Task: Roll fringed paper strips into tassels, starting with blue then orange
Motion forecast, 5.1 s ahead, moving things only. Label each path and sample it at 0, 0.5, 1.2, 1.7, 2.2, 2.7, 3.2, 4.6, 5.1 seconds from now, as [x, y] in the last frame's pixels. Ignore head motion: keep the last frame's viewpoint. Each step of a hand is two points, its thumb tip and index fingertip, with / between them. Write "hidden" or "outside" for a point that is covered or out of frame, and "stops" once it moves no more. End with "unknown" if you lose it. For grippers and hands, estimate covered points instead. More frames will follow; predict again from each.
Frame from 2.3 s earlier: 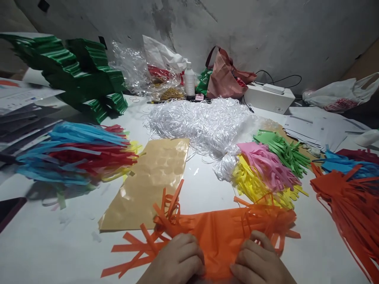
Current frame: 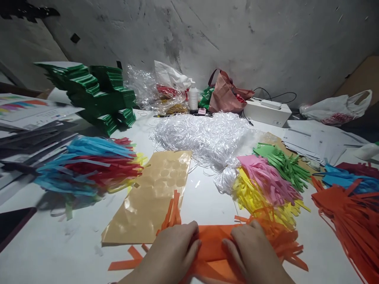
orange fringed paper sheet: [212, 248] [215, 247] [213, 247] [213, 246] [222, 248] [216, 247] [218, 250] [216, 243] [216, 243]
left hand: [193, 240]/[192, 249] [194, 239]/[200, 239] [198, 264]/[190, 256] [160, 212]/[169, 199] [195, 246]/[209, 239] [201, 244]/[210, 243] [200, 242]/[205, 249] [206, 236]/[207, 241] [206, 237]/[209, 239]
right hand: [230, 236]/[235, 252] [235, 237]/[233, 244] [238, 232]/[235, 236] [238, 233]/[234, 234] [244, 232]/[236, 229] [226, 248]/[226, 256] [240, 248]/[234, 250] [226, 233]/[225, 244] [230, 236]/[225, 244]

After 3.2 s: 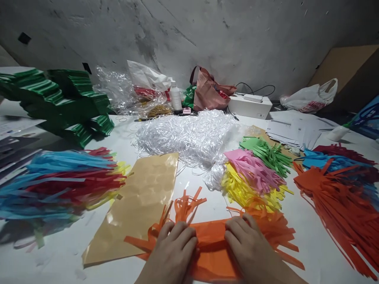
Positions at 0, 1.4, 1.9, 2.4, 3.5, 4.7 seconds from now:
orange fringed paper sheet: [211, 247] [208, 241] [208, 241] [208, 239] [208, 239] [211, 236]
left hand: [192, 243]/[198, 249] [198, 236]/[199, 241] [198, 237]/[201, 239] [190, 231]/[193, 243] [199, 226]/[201, 236] [204, 236]/[201, 242]
right hand: [232, 241]/[226, 244] [217, 229]/[217, 240] [220, 232]/[217, 241] [230, 221]/[224, 230] [218, 227]/[215, 236] [225, 217]/[222, 228]

